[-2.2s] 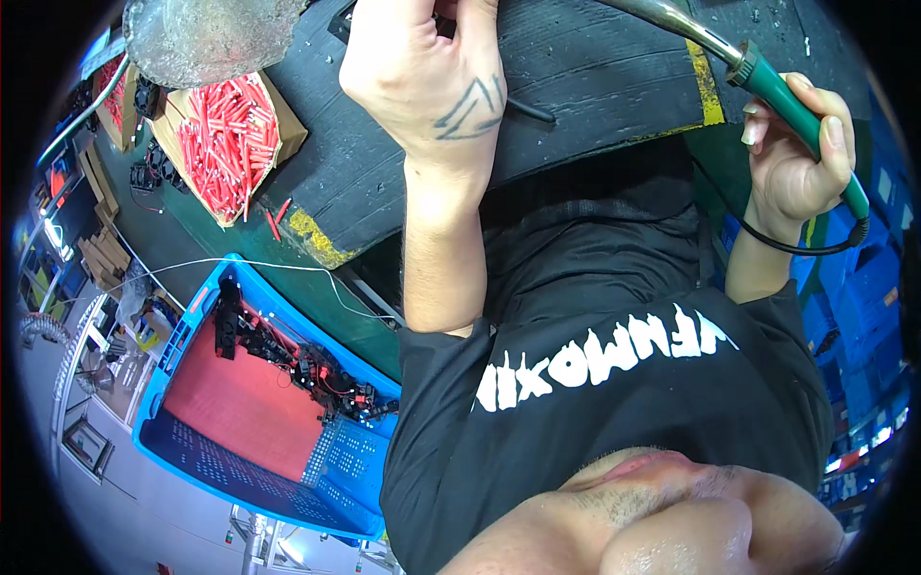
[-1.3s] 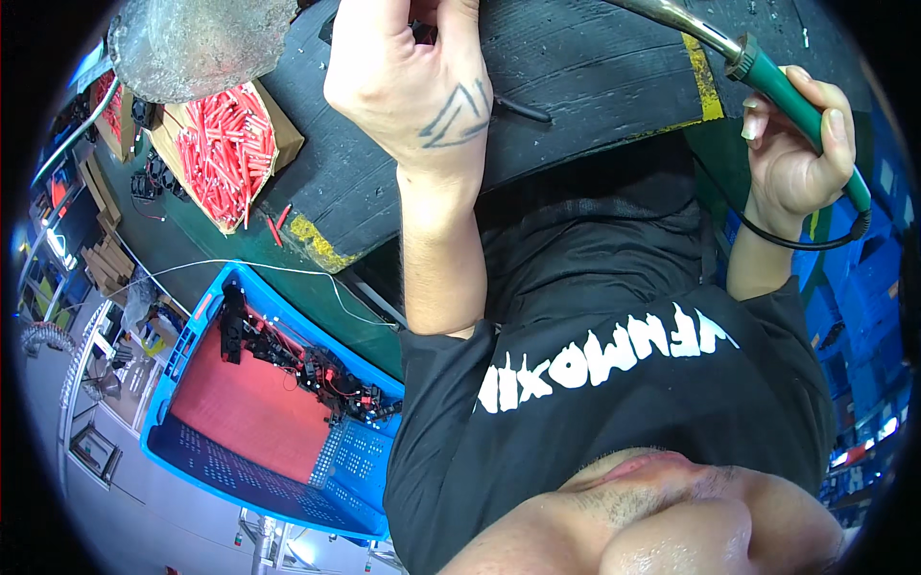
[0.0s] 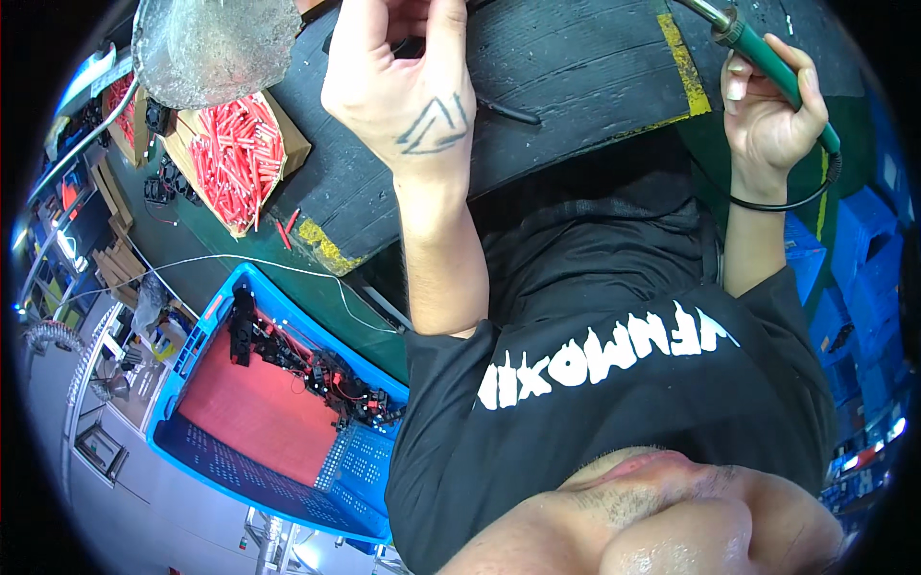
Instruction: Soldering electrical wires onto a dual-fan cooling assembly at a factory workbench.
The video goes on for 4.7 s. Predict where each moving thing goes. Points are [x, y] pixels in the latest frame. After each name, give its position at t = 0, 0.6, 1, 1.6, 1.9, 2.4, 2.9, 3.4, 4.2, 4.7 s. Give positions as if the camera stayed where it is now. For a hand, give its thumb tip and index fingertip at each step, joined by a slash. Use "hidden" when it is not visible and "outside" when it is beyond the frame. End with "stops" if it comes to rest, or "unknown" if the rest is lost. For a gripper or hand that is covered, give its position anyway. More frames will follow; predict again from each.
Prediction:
right hand: [814, 86]/[768, 37] [811, 81]/[768, 34] [813, 84]/[774, 37] [799, 72]/[756, 27] unknown

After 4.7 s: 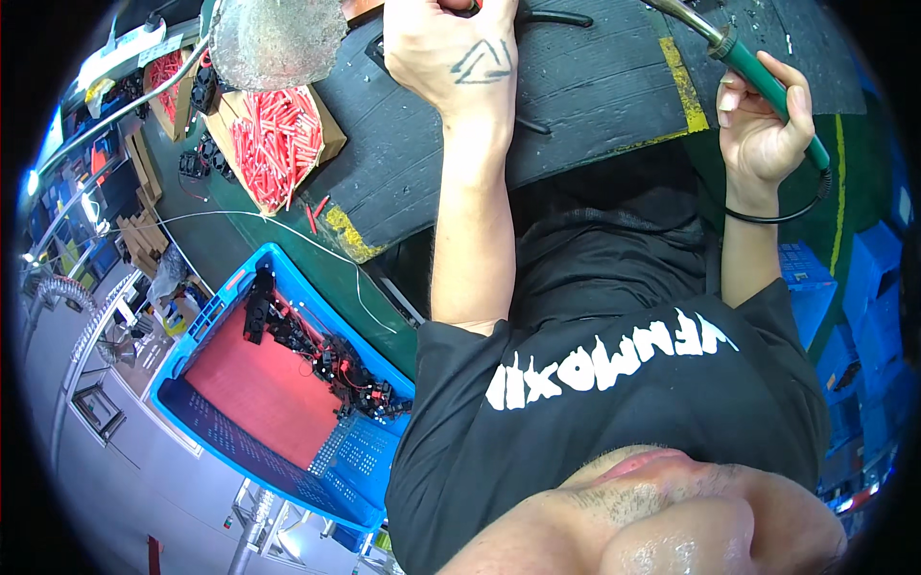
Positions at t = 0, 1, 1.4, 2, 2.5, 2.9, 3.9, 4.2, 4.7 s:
green-handled soldering iron: [724, 43] [724, 46] [725, 47] [729, 47] [751, 46] [730, 38] [729, 48] [762, 52] [755, 38]
short red wire: [472, 6] [475, 10] [475, 11] [489, 5] outside stops
silver solder wire: [276, 223] [276, 223] [276, 223] [276, 223] [276, 223] [276, 223] [212, 283] [184, 263] [179, 259]
left hand: outside outside outside outside [331, 304]/[329, 294] [359, 311]/[363, 293] [335, 101]/[342, 95] [345, 84]/[353, 85] [355, 73]/[358, 72]
right hand: [802, 100]/[761, 55] [801, 101]/[762, 55] [801, 101]/[761, 55] [805, 100]/[763, 53] [810, 93]/[771, 56] [799, 70]/[762, 46] [807, 91]/[763, 61] [845, 120]/[791, 67] [840, 108]/[802, 74]

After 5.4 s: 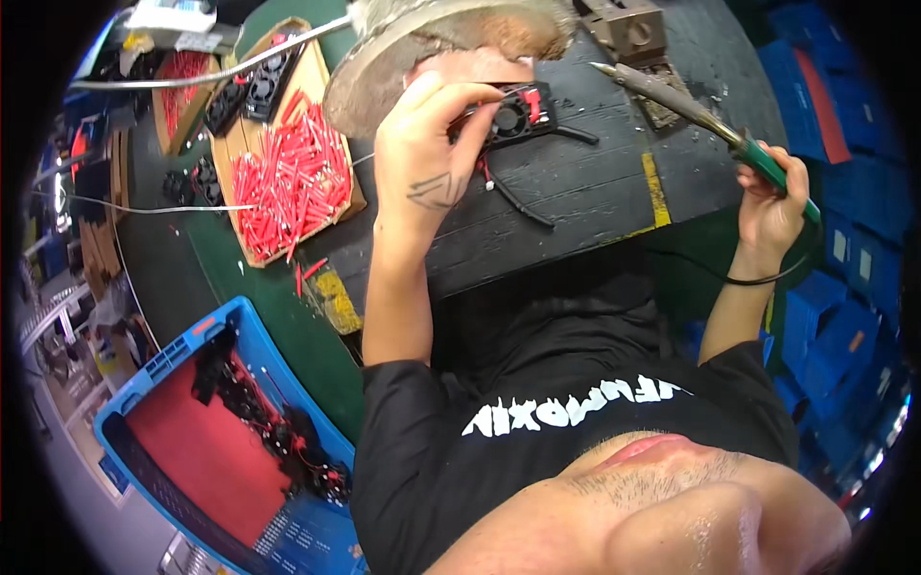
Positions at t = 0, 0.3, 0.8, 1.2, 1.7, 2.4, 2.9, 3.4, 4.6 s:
green-handled soldering iron: [743, 147] [723, 140] [704, 134] [699, 132] [696, 127] stops
silver solder wire: [237, 207] [273, 201] [297, 190] [306, 184] [304, 186] [309, 189] [314, 185] hidden [319, 189]
left hand: [488, 109]/[488, 96] [500, 117]/[505, 103] [506, 113]/[506, 103] [511, 96]/[512, 87] stops
right hand: [793, 167]/[768, 149] [777, 158]/[752, 143] [757, 143]/[737, 136] [753, 139]/[732, 133] [750, 132]/[725, 124] stops

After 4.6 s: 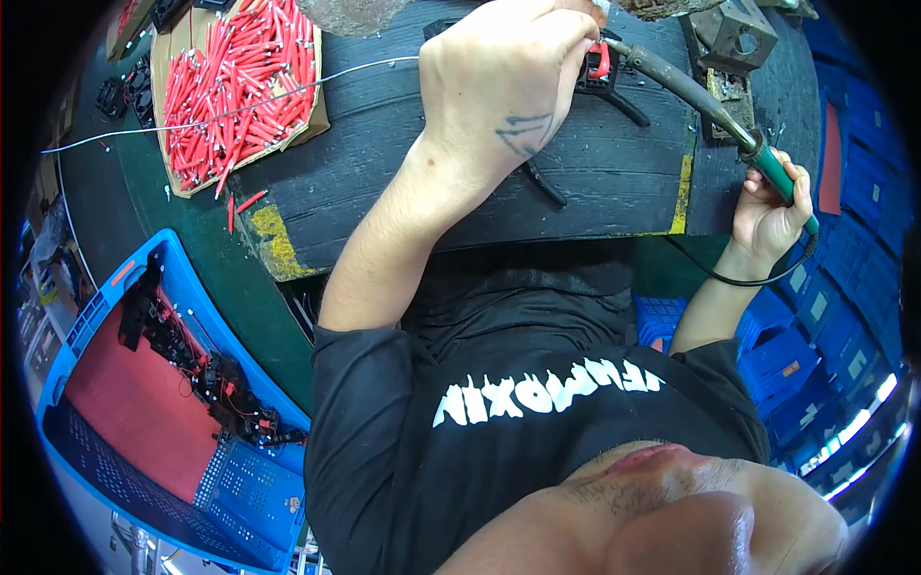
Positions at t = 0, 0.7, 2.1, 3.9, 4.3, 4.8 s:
green-handled soldering iron: [754, 147] [755, 147] [770, 205] [786, 147] [786, 165] [785, 153]
short red wire: [603, 59] [603, 59] [584, 22] hidden hidden hidden
silver solder wire: [252, 105] [252, 109] [328, 115] stops
black dual-fan assembly: [589, 72] [589, 72] [564, 68] [137, 327] stops
left hand: [600, 26]/[606, 15] [596, 20]/[608, 10] [517, 108]/[515, 22] [155, 309]/[140, 303] [154, 248]/[138, 274] [180, 328]/[151, 334]
right hand: [803, 182]/[784, 166] [803, 183]/[785, 166] [800, 246]/[790, 224] [817, 194]/[803, 171] [816, 213]/[803, 192] [816, 202]/[802, 180]

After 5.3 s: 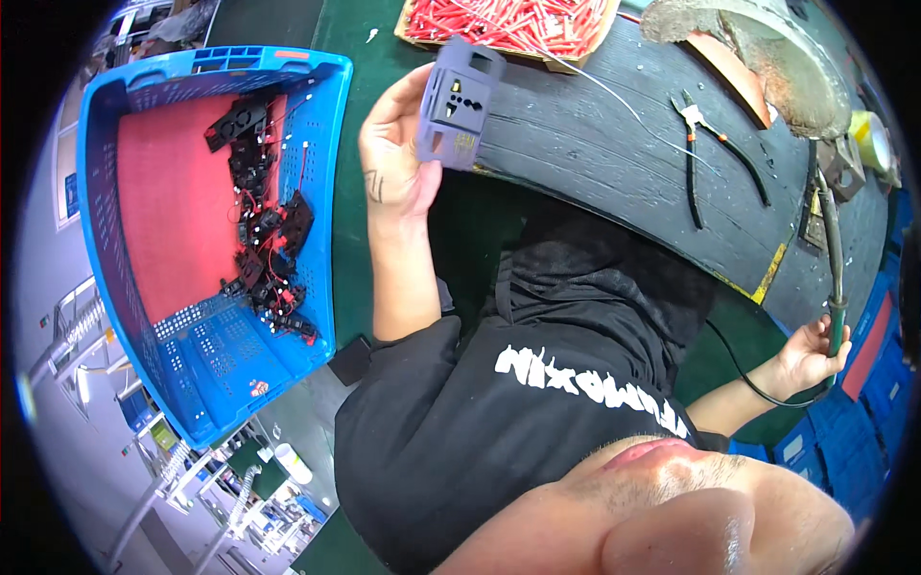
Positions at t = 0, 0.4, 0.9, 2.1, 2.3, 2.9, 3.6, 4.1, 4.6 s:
green-handled soldering iron: [838, 305] [842, 302] [844, 301] [827, 353] [831, 345] [832, 339] stops
black power socket panel: [459, 105] [367, 106] [312, 115] stops
black dual-fan assembly: [237, 122] [237, 122] [238, 120] [699, 101] [701, 105] [711, 104] [715, 106] [724, 104] [707, 105]
left hand: [432, 123]/[428, 66] [368, 99]/[349, 84] [247, 126]/[232, 108] [696, 139]/[695, 55] [695, 139]/[700, 70] [742, 134]/[774, 134] [750, 70]/[736, 57] [739, 79]/[741, 27] [710, 131]/[750, 99]
right hand: [846, 348]/[843, 327] [850, 347]/[846, 329] [852, 345]/[848, 326] [831, 393]/[833, 370] [835, 386]/[836, 364] [837, 379]/[837, 356] stops

